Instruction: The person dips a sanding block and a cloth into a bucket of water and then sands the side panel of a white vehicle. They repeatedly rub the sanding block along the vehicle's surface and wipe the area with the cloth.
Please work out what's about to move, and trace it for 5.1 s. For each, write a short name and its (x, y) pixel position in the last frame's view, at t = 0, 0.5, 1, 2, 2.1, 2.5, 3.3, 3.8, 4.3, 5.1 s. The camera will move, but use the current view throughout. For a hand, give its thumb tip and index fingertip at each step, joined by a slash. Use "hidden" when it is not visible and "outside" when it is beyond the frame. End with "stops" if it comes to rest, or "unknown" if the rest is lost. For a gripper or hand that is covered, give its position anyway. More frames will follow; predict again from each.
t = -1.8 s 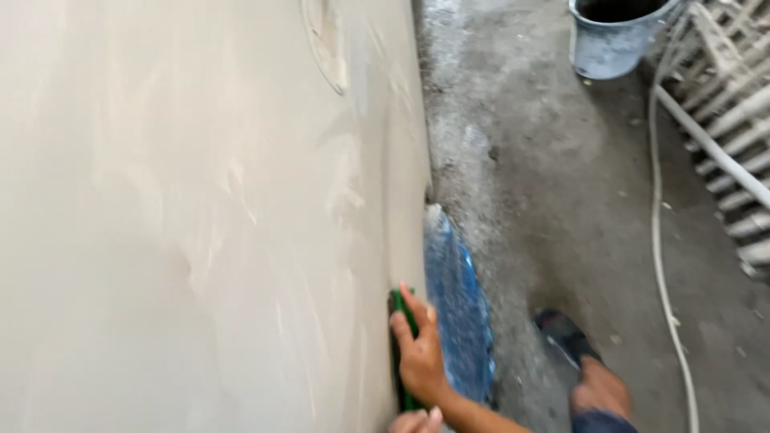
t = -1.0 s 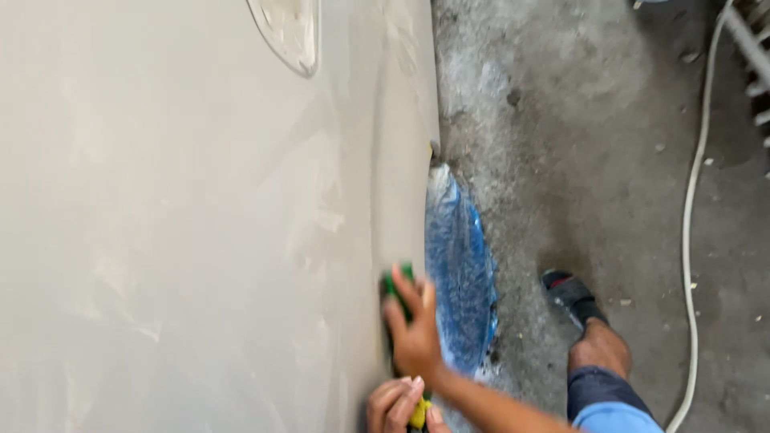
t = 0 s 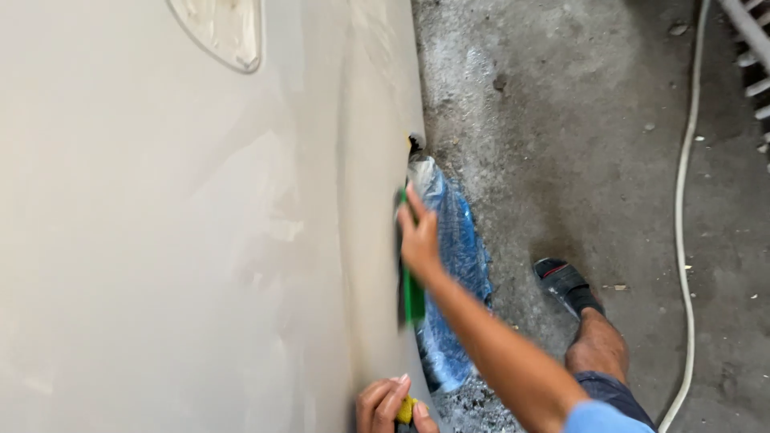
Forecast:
green sanding block: (411, 256) (410, 324) (415, 328) (392, 273) (398, 325) (395, 319) (417, 305) (427, 275) (423, 286) (416, 305)
gray and yellow cloth: (405, 415) (417, 405) (425, 397) (414, 405) (430, 403) (429, 391) (408, 357) (411, 369) stops
left hand: (416, 401)/(404, 382) (421, 379)/(410, 359) (433, 382)/(421, 361) (427, 394)/(416, 375) (428, 383)/(419, 373) (430, 382)/(420, 372) (420, 348)/(409, 332) (421, 359)/(411, 340) stops
right hand: (399, 232)/(404, 206) (406, 247)/(412, 222) (404, 281)/(409, 254) (384, 244)/(392, 217) (386, 278)/(392, 247) (387, 282)/(393, 249) (410, 257)/(417, 236) (417, 242)/(425, 227) (411, 253)/(417, 233) (410, 249)/(418, 231)

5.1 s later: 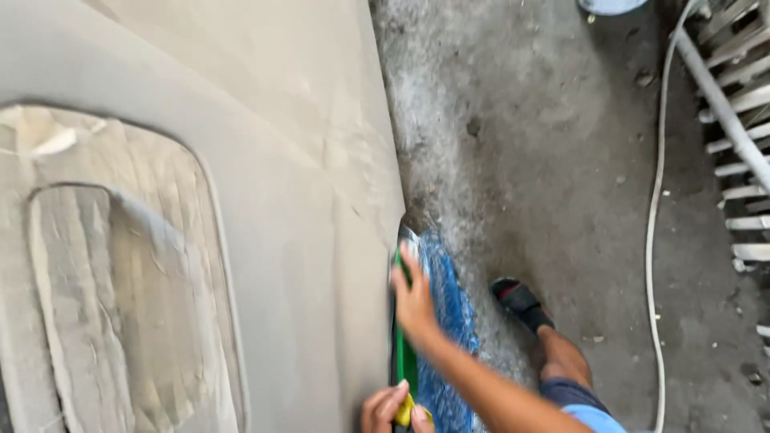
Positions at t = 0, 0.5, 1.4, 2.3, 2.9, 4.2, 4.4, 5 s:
green sanding block: (405, 325) (404, 312) (400, 304) (403, 321) (402, 408) (425, 337) outside (395, 355)
gray and yellow cloth: (404, 415) (408, 424) hidden outside outside outside outside outside
left hand: (414, 402)/(402, 383) (418, 402)/(405, 381) outside outside/(401, 432) outside outside outside outside
right hand: (396, 264)/(404, 242) (395, 263)/(402, 241) (382, 276)/(389, 250) (389, 294)/(394, 260) (390, 376)/(395, 344) (415, 314)/(420, 294) (397, 409)/(404, 376) (377, 317)/(382, 287)

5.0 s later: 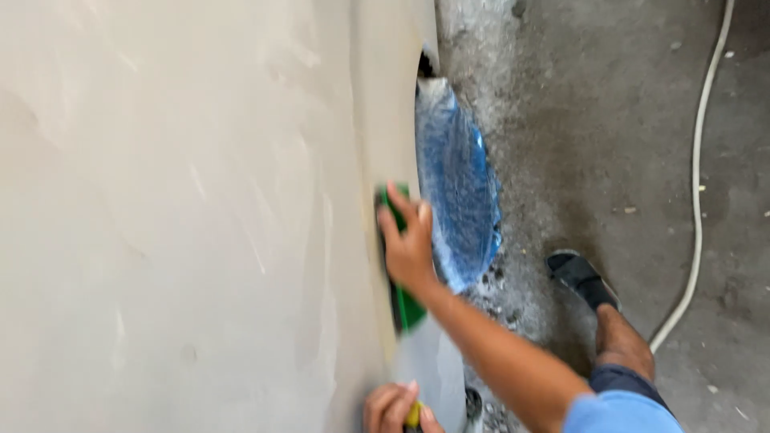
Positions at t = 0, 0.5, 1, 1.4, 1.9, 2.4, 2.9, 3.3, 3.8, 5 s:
green sanding block: (401, 259) (389, 262) (394, 355) (395, 352) (380, 318) (388, 257) (377, 220) (413, 401) outside outside
gray and yellow cloth: (413, 420) (406, 415) (403, 418) (399, 416) (406, 396) (397, 410) (388, 422) outside outside outside
left hand: (422, 397)/(413, 380) (413, 402)/(408, 397) (409, 407)/(397, 394) (407, 400)/(397, 385) (417, 383)/(406, 366) (415, 382)/(407, 374) (402, 399)/(390, 382) outside/(368, 425) outside outside
right hand: (384, 223)/(391, 194) (372, 250)/(378, 215) (380, 310)/(387, 275) (381, 306)/(388, 274) (366, 270)/(371, 240) (373, 205)/(380, 177) (362, 193)/(370, 166) (400, 369)/(404, 339) outside outside

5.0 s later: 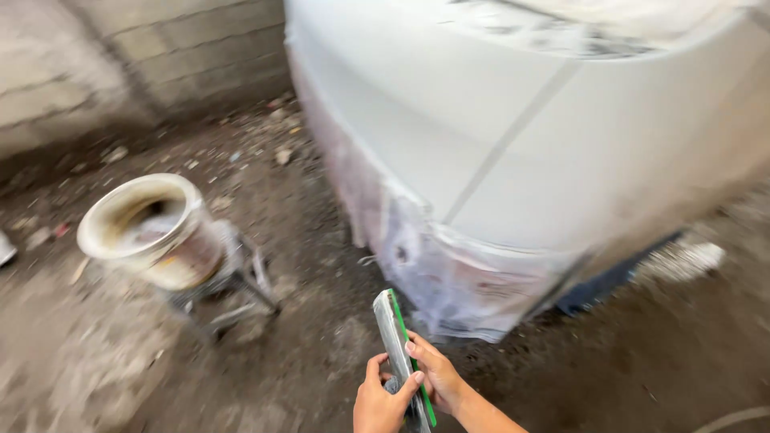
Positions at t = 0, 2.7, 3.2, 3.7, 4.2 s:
green sanding block: (404, 358) (186, 234) (166, 247) (192, 197) (411, 401)
gray and yellow cloth: (392, 386) (196, 256) (182, 230) (163, 192) (381, 389)
left hand: (420, 376)/(388, 354) (197, 259)/(198, 255) unknown
right hand: (410, 342)/(394, 331) (174, 234)/(184, 239) (190, 249)/(203, 240) (185, 190)/(190, 189) (424, 413)/(416, 397)

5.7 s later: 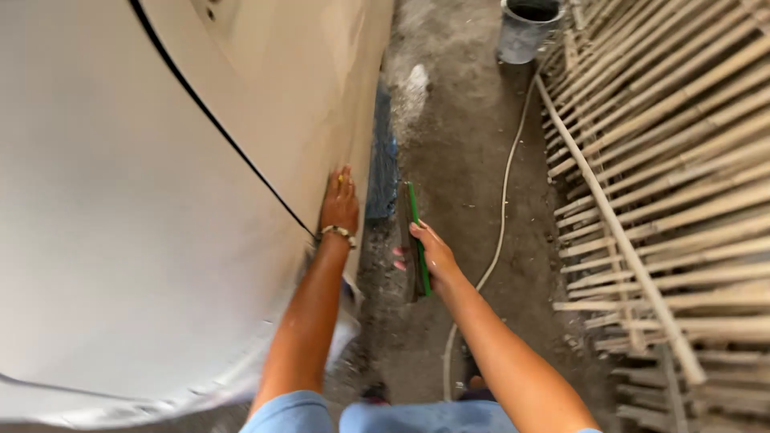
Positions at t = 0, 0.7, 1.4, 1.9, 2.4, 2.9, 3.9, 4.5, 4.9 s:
green sanding block: (415, 241) (427, 171) (425, 32) outside outside outside outside outside outside
gray and yellow cloth: (340, 182) (349, 153) outside outside outside outside (400, 29) (422, 32) (431, 90)
left hand: (359, 198)/(351, 183) (360, 162)/(357, 140) (376, 11)/outside outside (407, 3)/outside (389, 11)/outside (402, 24)/(402, 41) (424, 16)/(420, 42) (433, 87)/(434, 102)
right hand: (413, 224)/(407, 217) (417, 152)/(407, 160) (419, 12)/(409, 31) outside outside outside/(442, 1) outside outside outside/(426, 10)

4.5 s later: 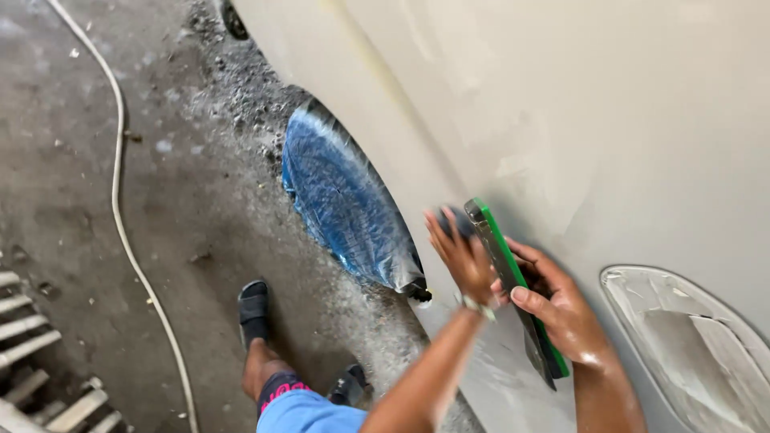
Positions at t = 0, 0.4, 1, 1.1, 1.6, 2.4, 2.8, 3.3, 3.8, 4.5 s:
green sanding block: (516, 292) (477, 282) (490, 263) (494, 263) (489, 195) (368, 53) (345, 55) (413, 184) (421, 158) (307, 10)
gray and yellow cloth: (455, 224) (389, 232) (445, 253) (452, 233) (416, 106) outside (309, 43) (421, 213) (349, 84) outside
left hand: (473, 242)/(444, 213) (388, 233)/(374, 226) (455, 252)/(436, 237) (470, 233)/(446, 212) (430, 104)/(409, 83) outside (307, 46)/(299, 37) (441, 218)/(424, 199) (363, 92)/(343, 73) outside
right hand: (512, 291)/(502, 245) (474, 298)/(478, 247) (484, 271)/(490, 220) (488, 271)/(491, 221) (483, 186)/(483, 150) (365, 46)/(370, 25) (332, 53)/(338, 11) (406, 190)/(412, 139) (419, 168)/(427, 125) outside

